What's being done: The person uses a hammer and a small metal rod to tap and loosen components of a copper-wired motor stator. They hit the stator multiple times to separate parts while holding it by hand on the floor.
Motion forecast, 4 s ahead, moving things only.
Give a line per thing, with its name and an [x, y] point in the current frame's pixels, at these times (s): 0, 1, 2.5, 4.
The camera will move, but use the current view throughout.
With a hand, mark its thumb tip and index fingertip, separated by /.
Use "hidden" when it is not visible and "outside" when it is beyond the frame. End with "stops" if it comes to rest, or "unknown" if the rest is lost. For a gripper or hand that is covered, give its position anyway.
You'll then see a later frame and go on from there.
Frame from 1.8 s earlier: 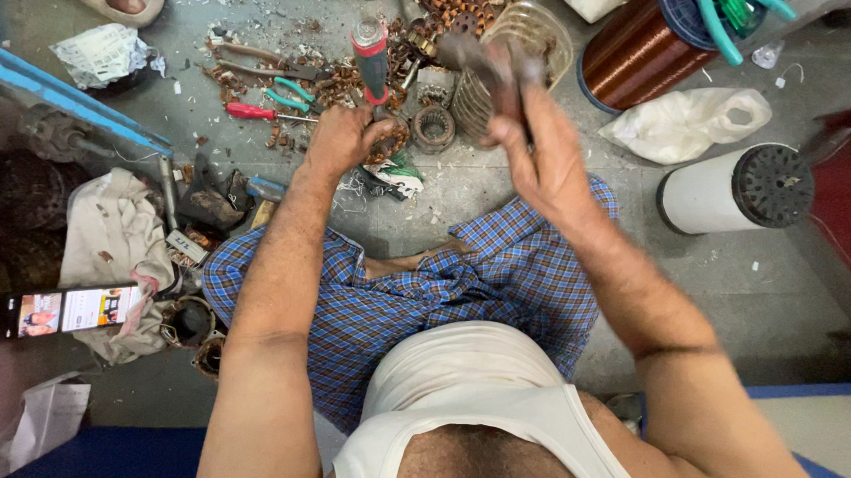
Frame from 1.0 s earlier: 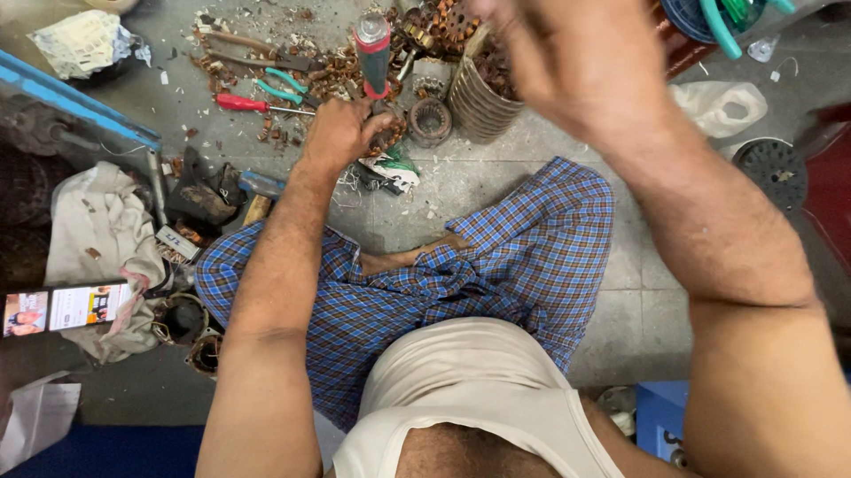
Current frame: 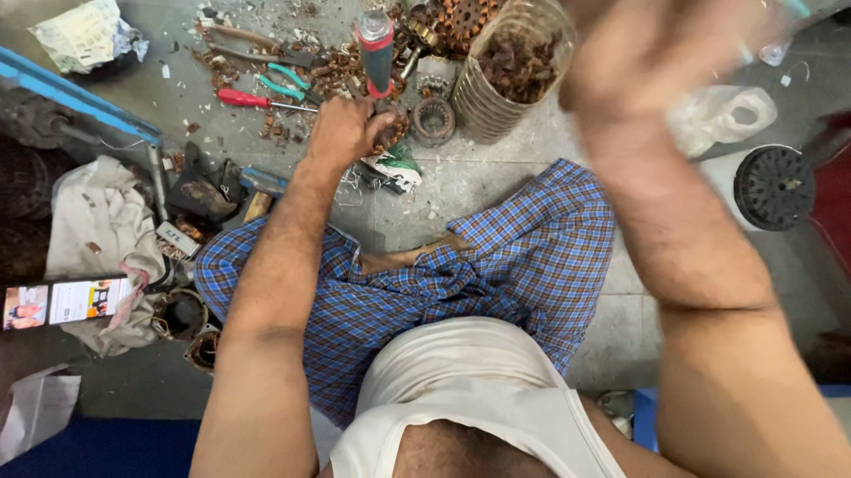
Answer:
chisel with red and dark green handle: [378, 69] [372, 94] [438, 175] [405, 73]
left hand: [395, 118]/[377, 117] [374, 135]/[377, 116] [376, 136]/[363, 107] [381, 142]/[371, 112]

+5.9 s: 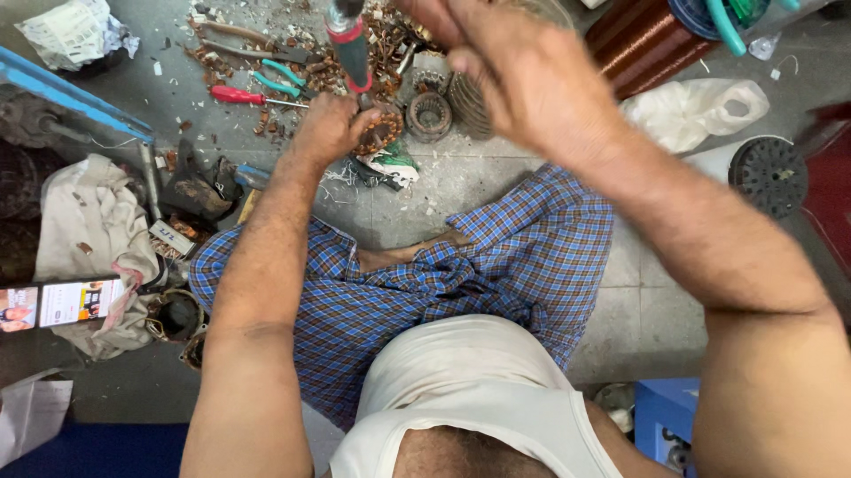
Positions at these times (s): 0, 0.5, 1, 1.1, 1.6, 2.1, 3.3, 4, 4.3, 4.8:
wooden-handled ball-peen hammer: [432, 19] [432, 32] [432, 46] [432, 49] [488, 195] [466, 196] stops
chisel with red and dark green handle: [355, 64] [362, 64] [367, 71] [368, 70] [362, 71] [391, 114] [428, 168] [441, 83] [426, 82] [404, 73]
left hand: [382, 117]/[366, 116] [384, 115]/[364, 116] [387, 119]/[361, 119] [385, 119]/[359, 112] [384, 126]/[368, 115] [370, 129]/[373, 111] [369, 128]/[354, 97] [375, 138]/[369, 106] [373, 140]/[374, 102] [381, 143]/[377, 104]
right hand: [463, 63]/outside [529, 36]/[513, 14] unknown

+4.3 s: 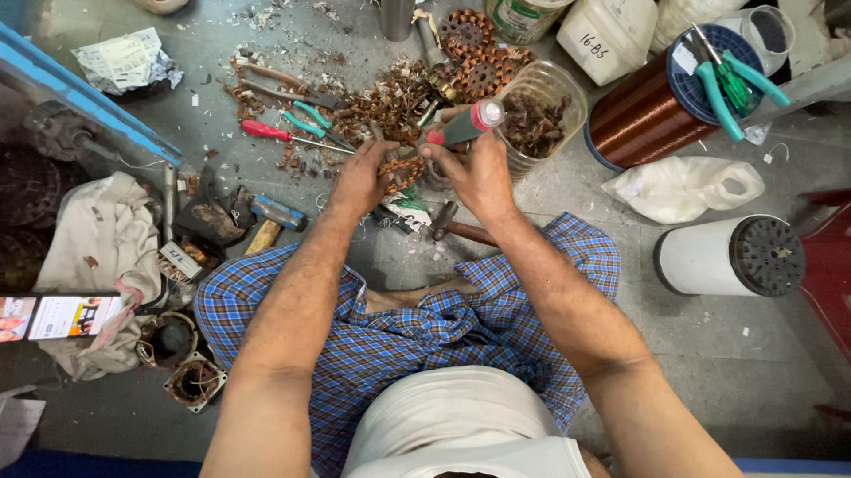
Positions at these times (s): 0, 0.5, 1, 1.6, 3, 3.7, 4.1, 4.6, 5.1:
wooden-handled ball-peen hammer: [484, 235] [484, 235] [484, 235] [484, 235] [516, 96] [502, 117] [504, 238] stops
chisel with red and dark green handle: [452, 131] [432, 122] [425, 118] [415, 118] [399, 121] [409, 127] [401, 122] [415, 161] [457, 236]
left hand: [388, 180]/[393, 146] [397, 183]/[397, 148] [401, 184]/[396, 145] [411, 163]/[405, 158] [413, 162]/[392, 153] [414, 162]/[397, 156] [415, 162]/[392, 161] [404, 177]/[402, 160] [404, 188]/[406, 147]
right hand: [426, 147]/[447, 117] [409, 143]/[429, 110] [406, 142]/[425, 112] [404, 155]/[424, 106] [542, 140]/[544, 59] [520, 169]/[512, 108] [503, 239]/[478, 213] [397, 175]/[411, 146] [432, 243]/[450, 222]

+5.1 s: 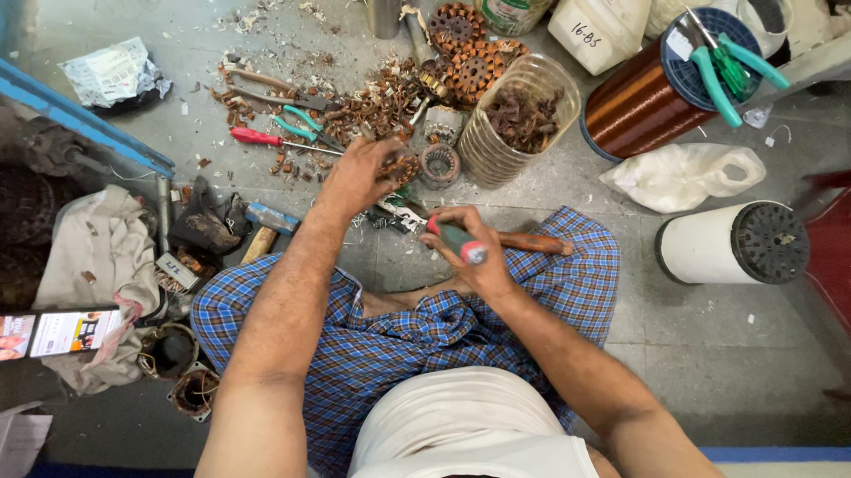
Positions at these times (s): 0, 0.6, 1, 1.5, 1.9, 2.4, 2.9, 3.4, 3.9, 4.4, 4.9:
wooden-handled ball-peen hammer: [503, 240] [503, 240] [503, 240] [503, 240] [503, 240] [503, 240] [503, 240] [477, 153] [585, 69] [466, 121] [499, 108]
chisel with red and dark green handle: [447, 234] [439, 220] [463, 177] [429, 139] [415, 133] [398, 132] [373, 119] [381, 126] stops
small copper-wound motor stator: [395, 163] [394, 174] [395, 171] [395, 177] [396, 176] [391, 181] [394, 178] [396, 177] [400, 175] [401, 176] [396, 170]
left hand: [394, 188]/[393, 147] [384, 187]/[376, 155] [386, 183]/[376, 154] [384, 188]/[376, 156] [386, 187]/[377, 156] [398, 171]/[385, 168] [398, 165]/[372, 170] [403, 168]/[375, 171] [406, 170]/[377, 175] [407, 171]/[379, 173] [405, 169]/[377, 167]
right hand: [422, 242]/[439, 220] [416, 227]/[433, 207] [437, 190]/[459, 168] [405, 157]/[423, 135] [392, 155]/[408, 140] [378, 157]/[399, 108] [466, 220]/[460, 204] [495, 184]/[485, 151] [523, 139]/[478, 80] [515, 129]/[480, 88] [527, 169]/[514, 121]

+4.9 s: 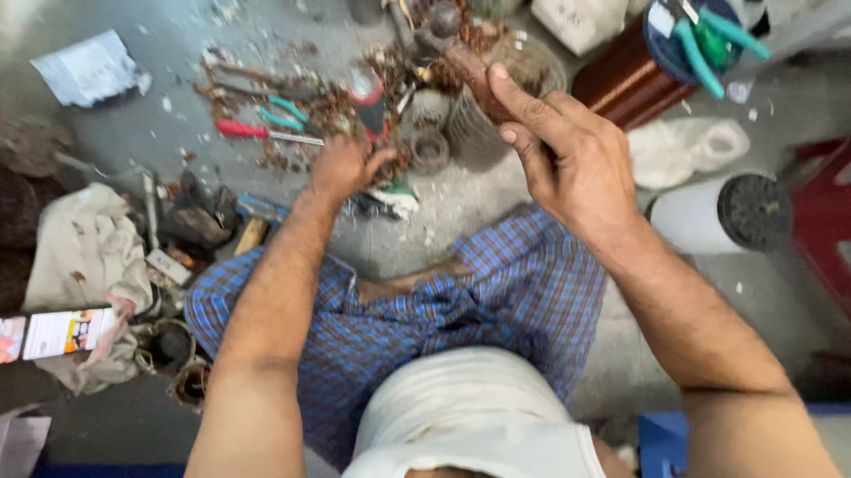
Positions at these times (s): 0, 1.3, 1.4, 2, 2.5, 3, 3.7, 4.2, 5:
wooden-handled ball-peen hammer: [485, 86] [493, 223] stops
chisel with red and dark green handle: [372, 116] [432, 219] [428, 221] [428, 216] [451, 153] [399, 114] [390, 99] [403, 76] [383, 96]
left hand: [396, 158]/[368, 156] [378, 184]/[386, 146] [375, 189]/[384, 149] [369, 187]/[364, 155] [371, 178]/[359, 145] [374, 180]/[369, 144] stops
right hand: [516, 149]/[502, 99] [403, 226]/[417, 201] [400, 227]/[414, 204] [401, 223]/[413, 203] [421, 166]/[447, 133] [373, 139]/[391, 102] [367, 131]/[392, 91] [376, 113]/[403, 75] [361, 131]/[393, 78]

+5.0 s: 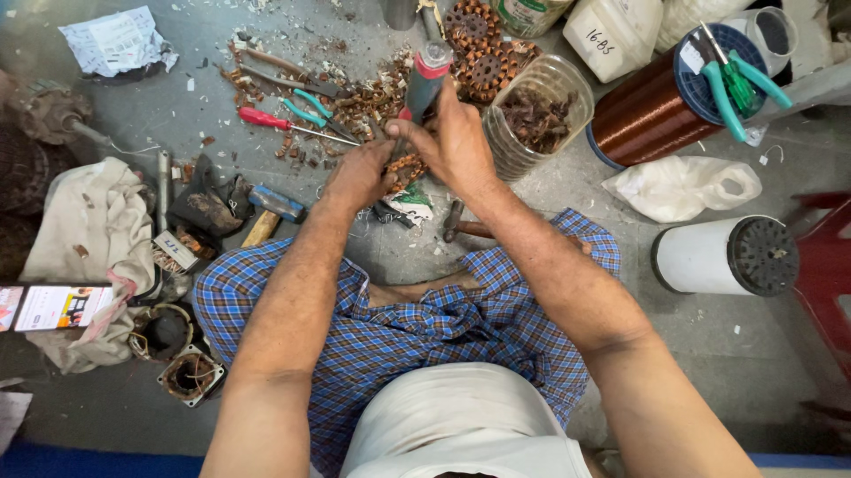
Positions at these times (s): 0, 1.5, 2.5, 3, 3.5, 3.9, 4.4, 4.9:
wooden-handled ball-peen hammer: [505, 232] [513, 237] [521, 97] [506, 99] [547, 49] [526, 108] [512, 223] [522, 235]
chisel with red and dark green handle: [419, 96] [389, 107] [398, 119] [409, 125] [410, 122] [396, 110] [393, 135] [462, 188]
left hand: [391, 179]/[393, 145] [412, 153]/[388, 158] [414, 151]/[390, 152] [419, 154]/[394, 150] [417, 156]/[394, 152] [408, 152]/[383, 149] [403, 173]/[383, 157] [396, 174]/[395, 151]
right hand: [392, 129]/[431, 79] [499, 236]/[493, 227] [528, 143]/[537, 81] [521, 143]/[513, 60] [531, 151]/[527, 79] [537, 160]/[536, 100] [453, 216]/[462, 168] [439, 184]/[450, 170]

